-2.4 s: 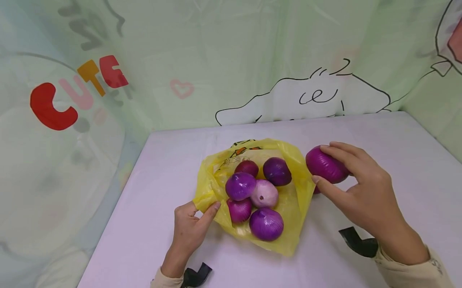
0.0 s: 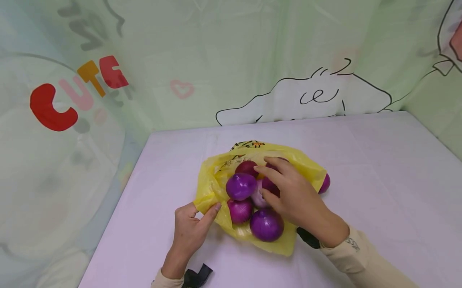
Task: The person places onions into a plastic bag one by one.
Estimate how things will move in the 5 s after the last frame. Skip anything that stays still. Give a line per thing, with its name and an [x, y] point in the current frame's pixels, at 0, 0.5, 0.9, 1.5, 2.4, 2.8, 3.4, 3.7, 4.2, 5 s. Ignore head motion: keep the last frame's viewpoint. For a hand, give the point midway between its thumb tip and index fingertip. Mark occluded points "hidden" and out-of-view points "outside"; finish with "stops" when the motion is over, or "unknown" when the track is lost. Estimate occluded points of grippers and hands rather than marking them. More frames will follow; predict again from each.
magenta onion: [272, 187] [295, 209] stops
purple onion with pale spot: [324, 182] [324, 182] [324, 182] [322, 179] [321, 177] [326, 176] [337, 178] [343, 180] [342, 185] [305, 196]
right hand: [269, 180] [277, 178] [304, 165] [325, 161] [322, 177] [326, 177] [336, 178] [340, 180] [335, 189] [301, 201]

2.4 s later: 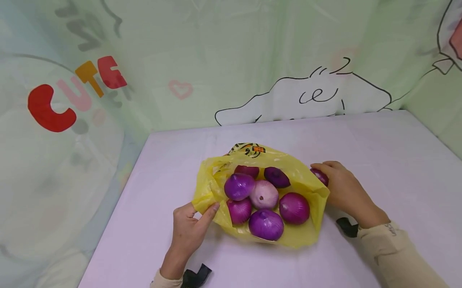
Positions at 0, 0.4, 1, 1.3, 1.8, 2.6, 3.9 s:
purple onion with pale spot: [319, 177] [324, 176] [334, 179] [339, 181] [337, 185] [301, 197] [271, 187]
right hand: [321, 177] [325, 177] [335, 178] [339, 180] [333, 189] [299, 201] [272, 192]

